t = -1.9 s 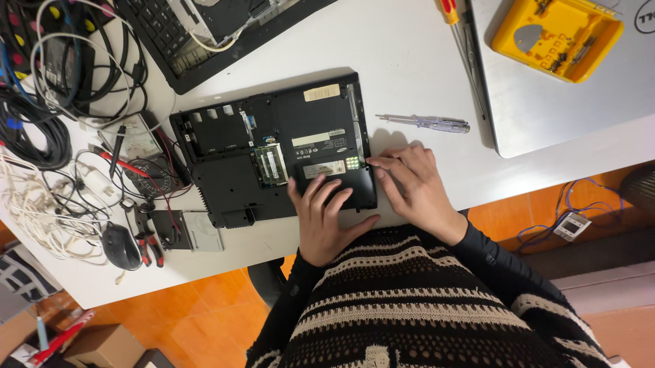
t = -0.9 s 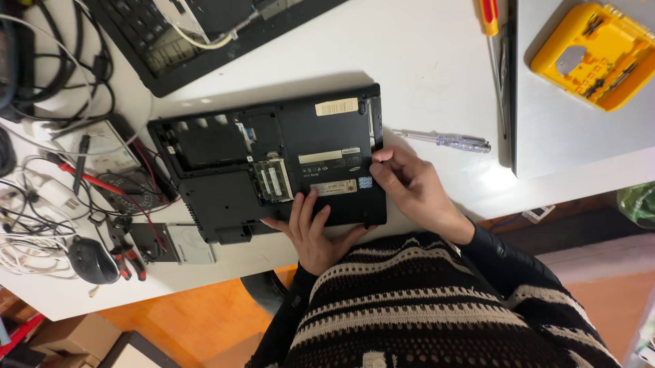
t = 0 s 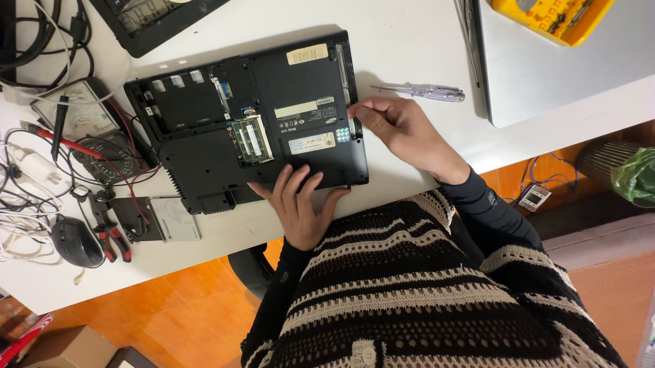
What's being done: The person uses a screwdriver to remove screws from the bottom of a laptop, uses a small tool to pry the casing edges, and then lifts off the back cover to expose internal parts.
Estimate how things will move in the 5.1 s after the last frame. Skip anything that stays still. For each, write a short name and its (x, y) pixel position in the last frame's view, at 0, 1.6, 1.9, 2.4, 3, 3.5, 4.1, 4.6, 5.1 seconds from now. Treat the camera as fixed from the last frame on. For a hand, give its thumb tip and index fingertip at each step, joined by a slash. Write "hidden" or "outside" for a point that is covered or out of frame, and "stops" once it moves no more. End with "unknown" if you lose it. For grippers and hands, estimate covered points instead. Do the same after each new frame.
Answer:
red and yellow handled screwdriver: hidden hidden (412, 46) (366, 94) (363, 144) (360, 190) (376, 190) (383, 172) (401, 167)
left hand: (346, 189)/(320, 176) (291, 206)/(263, 196) (362, 173)/(314, 139) (366, 165)/(317, 138) (373, 166)/(321, 133) (381, 168)/(334, 131) (385, 183)/(330, 133) (370, 128)/(352, 104) (371, 146)/(345, 121)
right hand: (362, 114)/(348, 117) outside (467, 3)/outside (397, 70)/(405, 14) (325, 158)/(317, 159) (360, 166)/(360, 136) (388, 155)/(378, 146) (395, 131)/(388, 116) (404, 150)/(419, 128)

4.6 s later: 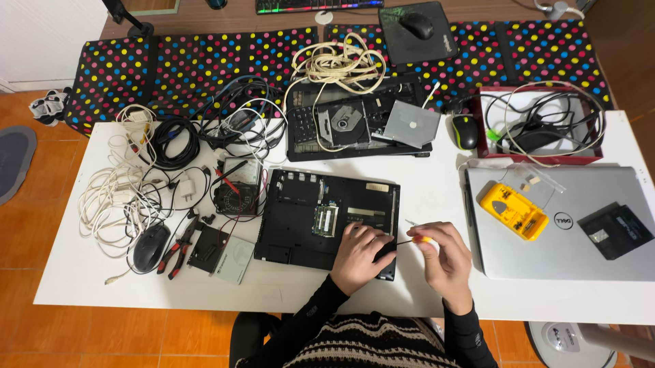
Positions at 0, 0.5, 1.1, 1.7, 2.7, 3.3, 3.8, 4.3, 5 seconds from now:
right hand: (418, 240)/(417, 229) (420, 254)/(431, 241) (418, 249)/(425, 239) (422, 250)/(419, 240) (411, 248)/(415, 240) (417, 248)/(422, 237) (409, 244)/(416, 236) (422, 239)/(417, 227) (424, 230)/(426, 215)

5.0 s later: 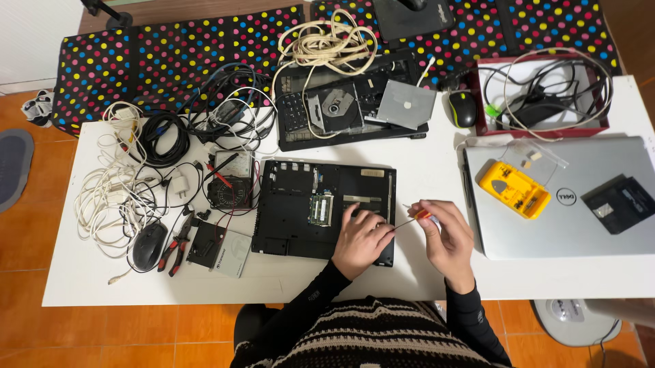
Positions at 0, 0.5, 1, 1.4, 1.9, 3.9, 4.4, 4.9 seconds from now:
red and yellow handled screwdriver: (414, 219) (425, 213) (431, 210) (432, 217) (469, 206) hidden hidden (616, 229)
left hand: (394, 235)/(390, 228) (395, 245)/(387, 226) (399, 240)/(389, 228) (394, 238)/(390, 233) (391, 238)/(391, 230) (469, 185)/(484, 176) (451, 195)/(462, 185) (373, 296)/(358, 262)
right hand: (420, 218)/(422, 202) (429, 216)/(436, 200) (440, 211)/(449, 195) (442, 217)/(454, 202) (489, 202)/(510, 193) unknown

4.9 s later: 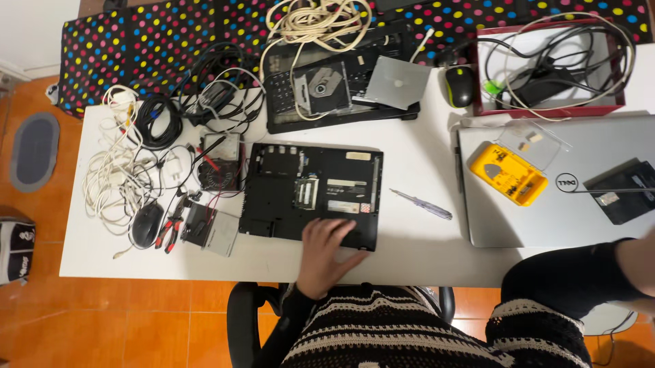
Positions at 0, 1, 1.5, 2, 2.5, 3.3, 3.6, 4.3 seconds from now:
red and yellow handled screwdriver: (626, 190) (412, 178) (398, 163) stops
black laptop bottom cover: (312, 195) (312, 195) (312, 195) (312, 195) (306, 182) (311, 189) stops
left hand: (367, 255)/(352, 223) (382, 249)/(378, 222) (383, 245)/(353, 217) (373, 237)/(346, 218) (352, 239)/(342, 231) (250, 211)/(234, 200) (250, 200)/(243, 194) (255, 209)/(245, 202)
right hand: outside (432, 193)/(441, 189) (404, 206)/(407, 199) (366, 219)/(375, 198) (363, 241)/(374, 195) (366, 250)/(379, 199) (365, 251)/(378, 203) (371, 217)/(394, 186)

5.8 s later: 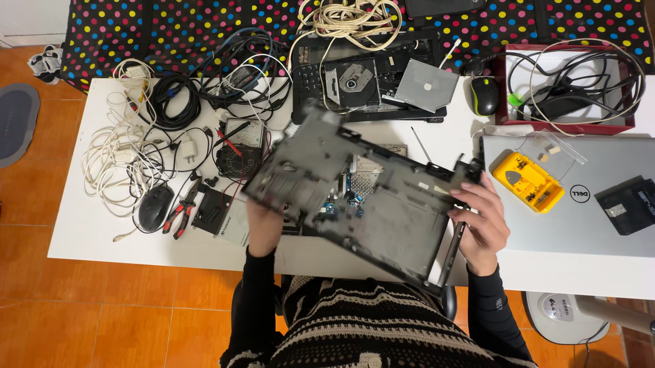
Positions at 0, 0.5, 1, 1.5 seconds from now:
black laptop bottom cover: (360, 199) (373, 196) (320, 145) (302, 90)
left hand: (287, 195)/(281, 171) (331, 221)/(338, 180) (313, 190)/(305, 150) (307, 134)/(296, 106)
right hand: (448, 206)/(456, 212) (443, 213)/(446, 219) (443, 218)/(452, 221) (423, 258)/(431, 255)

